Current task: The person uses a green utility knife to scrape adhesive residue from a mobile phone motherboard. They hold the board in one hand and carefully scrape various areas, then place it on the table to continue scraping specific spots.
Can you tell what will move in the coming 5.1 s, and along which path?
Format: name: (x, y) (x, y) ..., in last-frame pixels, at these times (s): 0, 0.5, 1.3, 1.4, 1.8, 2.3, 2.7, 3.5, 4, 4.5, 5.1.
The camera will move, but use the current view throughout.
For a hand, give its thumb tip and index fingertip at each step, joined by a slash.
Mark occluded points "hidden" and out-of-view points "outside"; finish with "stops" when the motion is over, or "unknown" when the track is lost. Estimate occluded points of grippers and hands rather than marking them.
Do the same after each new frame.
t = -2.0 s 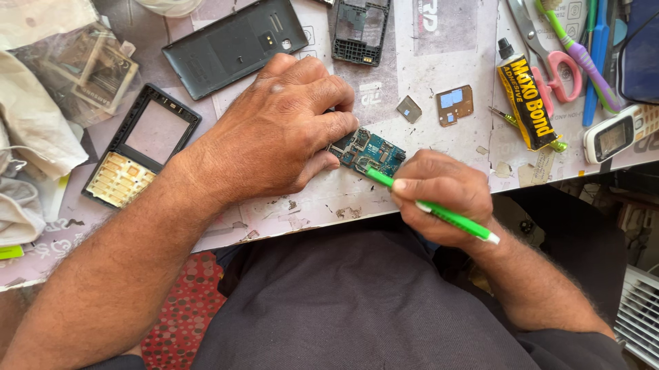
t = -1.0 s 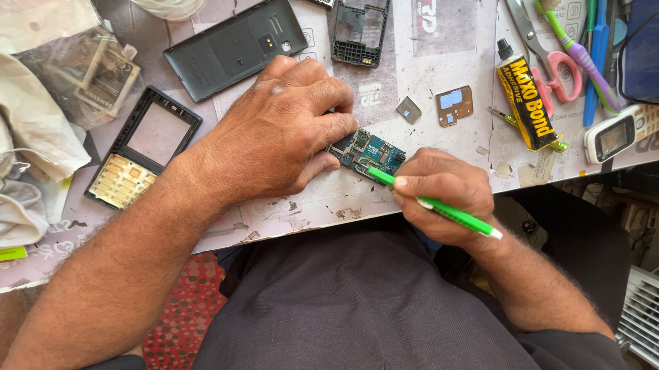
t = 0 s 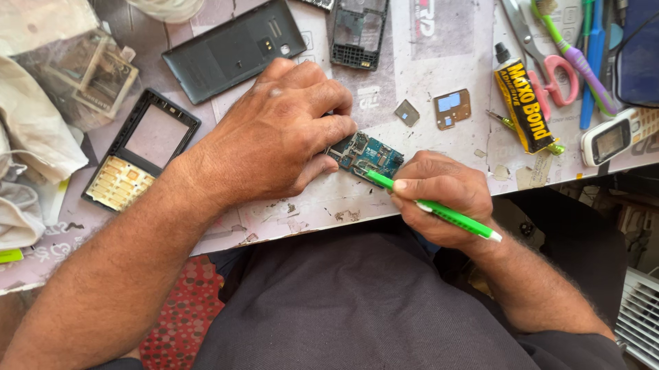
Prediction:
green utility knife: (431, 206) (432, 205) (435, 195) (432, 201) (431, 199) (437, 191) (445, 195) (459, 200) (438, 186) (436, 184) (440, 180)
blue phone motherboard: (355, 152) (356, 153) (356, 153) (356, 152) (354, 150) (354, 148) (354, 148) (351, 145) (346, 145) (341, 155) (341, 157)
left hand: (336, 170)/(356, 129) (336, 170)/(355, 128) (337, 168)/(355, 127) (336, 168)/(355, 127) (336, 166)/(355, 126) (335, 163)/(355, 122) (335, 165)/(354, 125) (339, 164)/(348, 121) (346, 183)/(335, 117) (344, 164)/(341, 130) (345, 168)/(339, 127)
right hand: (393, 189)/(398, 182) (393, 189)/(397, 182) (395, 183)/(403, 175) (395, 186)/(402, 179) (394, 186)/(401, 177) (399, 179)/(410, 171) (410, 180)/(418, 172) (418, 182)/(430, 176) (403, 172)/(418, 160) (401, 173)/(413, 159) (402, 171)/(409, 156)

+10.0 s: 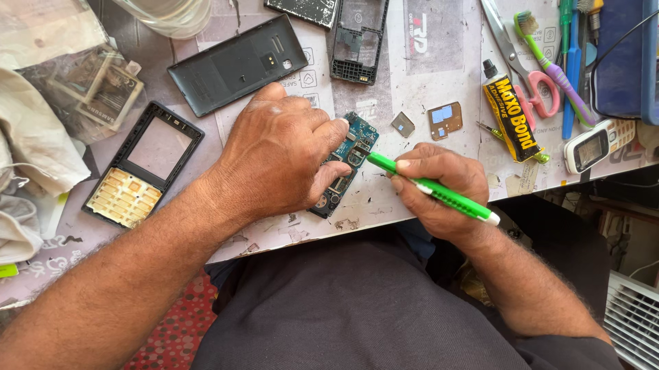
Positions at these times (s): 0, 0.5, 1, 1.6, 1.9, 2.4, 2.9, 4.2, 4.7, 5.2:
green utility knife: (431, 188) (426, 195) (431, 191) (432, 185) (433, 180) (430, 187) (446, 189) (420, 230) (461, 195) (444, 170)
blue phone motherboard: (341, 164) (341, 165) (341, 165) (340, 165) (340, 165) (340, 165) (341, 161) (342, 161) (341, 158) (333, 145)
left hand: (346, 175)/(338, 137) (346, 175)/(337, 138) (344, 175)/(337, 137) (344, 175)/(339, 134) (344, 174)/(339, 134) (343, 175)/(339, 134) (346, 168)/(336, 137) (341, 172)/(335, 137) (349, 168)/(340, 119) (335, 175)/(306, 135)
right hand: (394, 180)/(400, 167) (391, 182)/(398, 171) (394, 181)/(401, 168) (397, 172)/(408, 162) (395, 173)/(407, 162) (395, 176)/(404, 164) (409, 179)/(419, 169) (387, 210)/(380, 192) (430, 189)/(413, 161) (411, 159)/(403, 140)

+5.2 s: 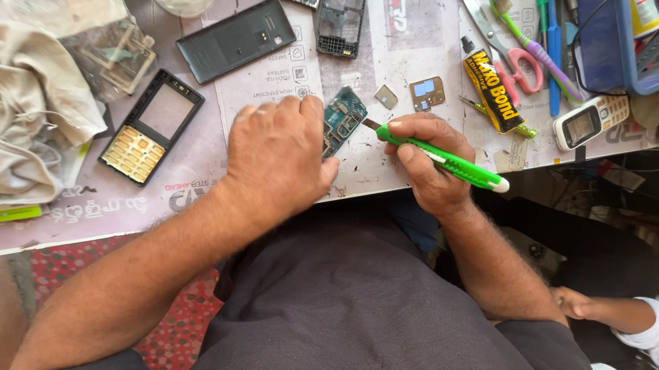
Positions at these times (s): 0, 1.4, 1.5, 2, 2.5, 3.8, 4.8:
green utility knife: (439, 156) (446, 189) (450, 191) (451, 192) (447, 205) (450, 202) (452, 199)
blue phone motherboard: (332, 134) (342, 143) (343, 151) (350, 157) (352, 163) stops
left hand: (334, 163)/(306, 124) (352, 137)/(355, 125) (354, 139)/(352, 131) (356, 141)/(346, 134) (360, 148)/(346, 141) (366, 152)/(355, 142) (361, 150)/(351, 137)
right hand: (406, 146)/(398, 128) (393, 176)/(403, 163) (397, 178)/(409, 165) (391, 181)/(410, 168) (386, 188)/(401, 176) stops

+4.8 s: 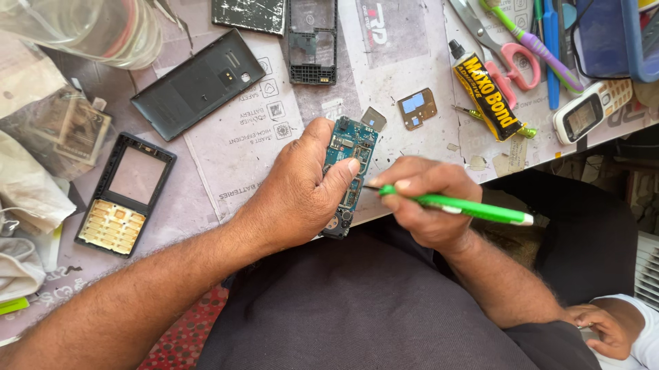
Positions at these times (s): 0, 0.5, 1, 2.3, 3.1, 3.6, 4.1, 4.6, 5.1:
green utility knife: (451, 203) (451, 200) (444, 203) (441, 206) (440, 201) (439, 205) (437, 209) (442, 200) (442, 200)
left hand: (352, 162)/(339, 147) (349, 162)/(338, 144) (347, 162)/(334, 151) (342, 163)/(331, 155) stops
right hand: (384, 192)/(401, 183) (384, 192)/(402, 181) (380, 190)/(397, 179) (376, 193)/(391, 184) (374, 192)/(389, 183) (374, 192)/(389, 184) (370, 195)/(384, 187) (376, 187)/(393, 179) (375, 189)/(392, 182)

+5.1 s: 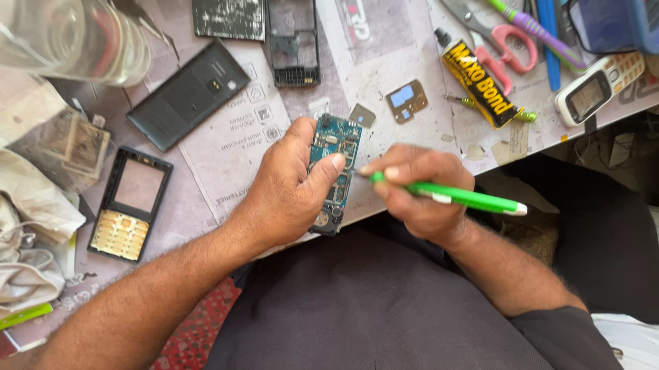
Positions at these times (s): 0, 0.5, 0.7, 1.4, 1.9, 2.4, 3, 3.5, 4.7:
green utility knife: (444, 192) (443, 194) (442, 194) (443, 202) (441, 202) (440, 204) (445, 190) (441, 191) (437, 206)

